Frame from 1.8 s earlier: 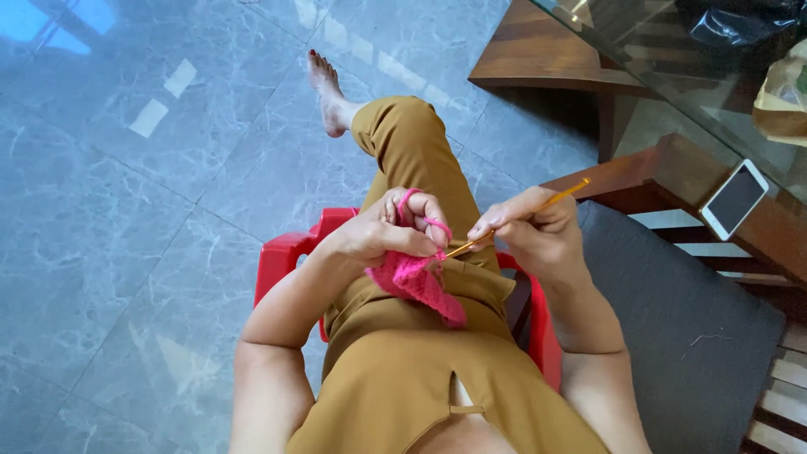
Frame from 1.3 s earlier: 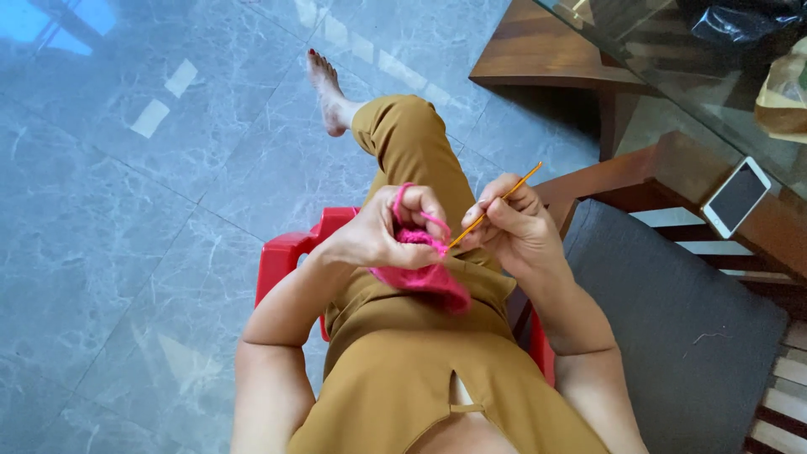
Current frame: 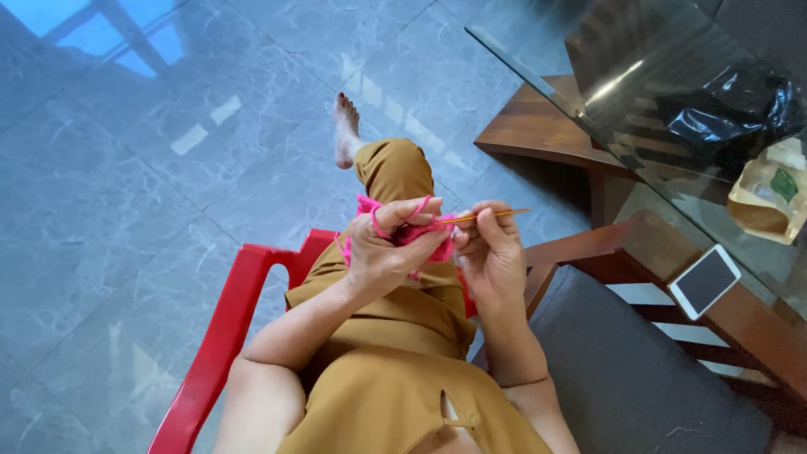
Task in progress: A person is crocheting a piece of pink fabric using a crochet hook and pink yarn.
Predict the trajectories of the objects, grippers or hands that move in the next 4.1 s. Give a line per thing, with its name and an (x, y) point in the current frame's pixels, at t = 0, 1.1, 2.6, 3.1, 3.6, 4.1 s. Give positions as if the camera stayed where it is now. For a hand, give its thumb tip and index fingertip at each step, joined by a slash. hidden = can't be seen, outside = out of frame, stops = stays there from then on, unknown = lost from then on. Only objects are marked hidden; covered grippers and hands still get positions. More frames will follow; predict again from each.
orange crochet hook: (482, 216) (518, 242) (503, 242) (507, 248) (513, 261) (516, 245)
pink crocheted fabric with yarn: (406, 236) (429, 273) (413, 300) (410, 305) (412, 293) (417, 283)
left hand: (438, 234)/(431, 204) (439, 245)/(437, 226) (431, 259)/(436, 265) (430, 260)/(437, 271) (427, 242)/(433, 246) (429, 246)/(435, 244)
right hand: (491, 211)/(481, 210) (503, 241)/(507, 231) (497, 251)/(498, 242) (499, 260)/(497, 250) (486, 255)/(495, 253) (493, 245)/(501, 238)

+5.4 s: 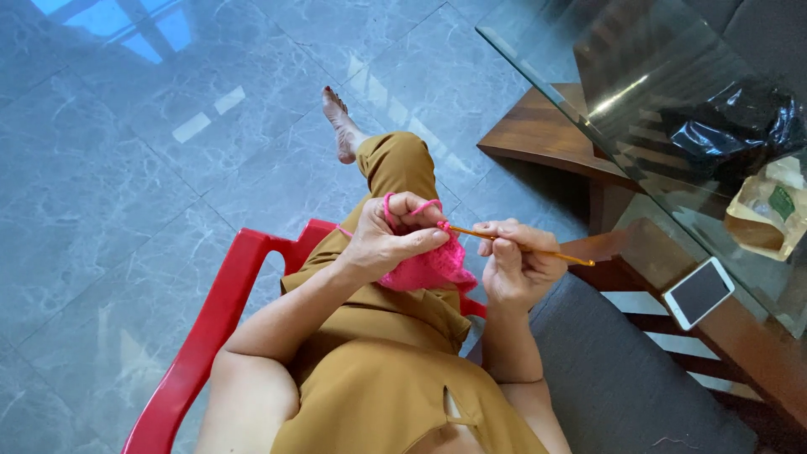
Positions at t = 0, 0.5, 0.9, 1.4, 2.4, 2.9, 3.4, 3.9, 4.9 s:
orange crochet hook: (518, 245) (517, 234) (515, 232) (512, 244) (509, 229) (517, 253) (517, 233) (505, 267) (529, 233)
pink crocheted fabric with yarn: (426, 264) (426, 259) (427, 260) (428, 259) (420, 238) (422, 260) (421, 260) (420, 257) (427, 267)
left hand: (440, 237)/(437, 225) (436, 236)/(441, 218) (437, 236)/(441, 219) (438, 236)/(442, 220) (438, 222)/(446, 215) (434, 220)/(440, 217) (436, 218)/(444, 215) (435, 217)/(443, 213) (440, 222)/(448, 223)
right hand: (502, 245)/(506, 232) (506, 231)/(508, 222) (507, 232)/(508, 222) (491, 240)/(497, 231) (500, 228)/(501, 219) (501, 250)/(510, 238) (509, 233)/(511, 222) (486, 248)/(497, 248) (520, 227)/(526, 221)

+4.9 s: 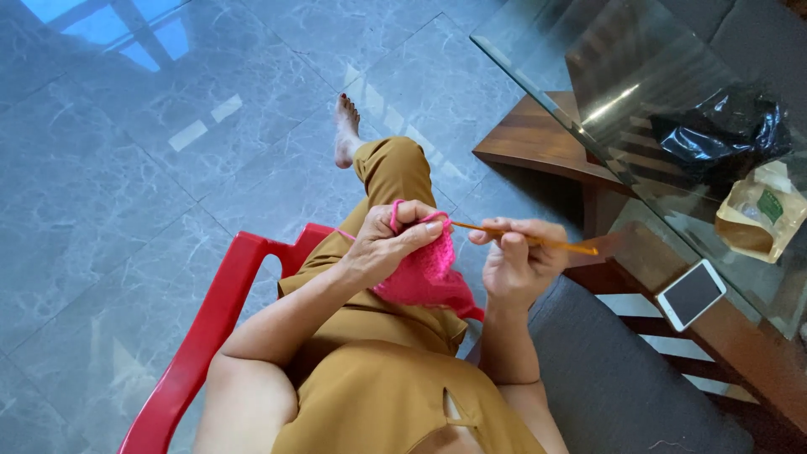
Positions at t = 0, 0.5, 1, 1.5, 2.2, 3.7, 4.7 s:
orange crochet hook: (521, 237) (521, 237) (521, 258) (496, 273) (482, 274) (513, 240) (505, 221)
left hand: (435, 227)/(442, 228) (432, 227)/(440, 230) (437, 228)/(444, 226) (428, 224)/(438, 221) (420, 218)/(430, 218) (435, 234)/(440, 227) (445, 252)/(455, 202)
right hand: (512, 232)/(518, 225) (510, 235)/(520, 224) (501, 249)/(518, 242) (471, 255)/(490, 258) (467, 261)/(477, 262) (504, 240)/(513, 230) (493, 218)/(496, 212)

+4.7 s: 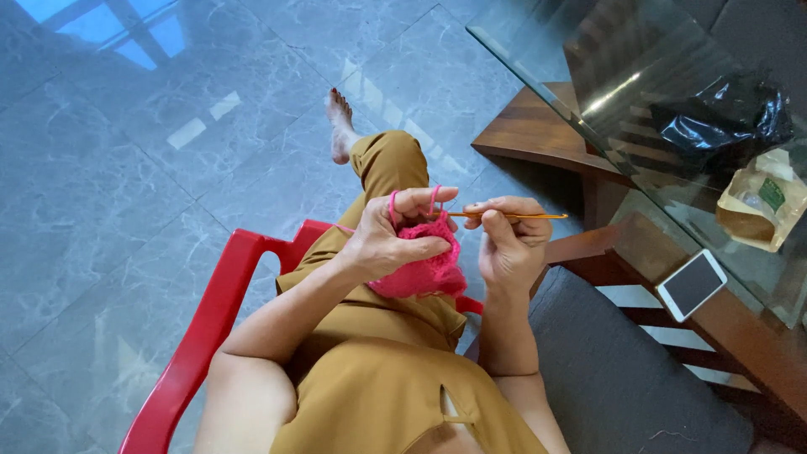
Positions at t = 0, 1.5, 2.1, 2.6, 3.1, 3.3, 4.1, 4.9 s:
orange crochet hook: (503, 214) (509, 236) (512, 250) (513, 236) (517, 239) (520, 243) (502, 221) (508, 226)
pink crocheted fabric with yarn: (420, 264) (420, 251) (417, 280) (422, 253) (433, 267) stops
left hand: (443, 246)/(452, 196) (444, 242)/(446, 206) (431, 268)/(455, 233) (443, 255)/(451, 215) (442, 245)/(435, 218) (447, 239)/(427, 221) (445, 247)/(442, 214) (445, 249)/(443, 215)
right hand: (490, 212)/(494, 205) (496, 236)/(505, 227) (494, 248)/(507, 238) (505, 236)/(513, 226) (508, 237)/(517, 229) (510, 241)/(522, 232) (512, 218)/(512, 210) (521, 225)/(522, 214)

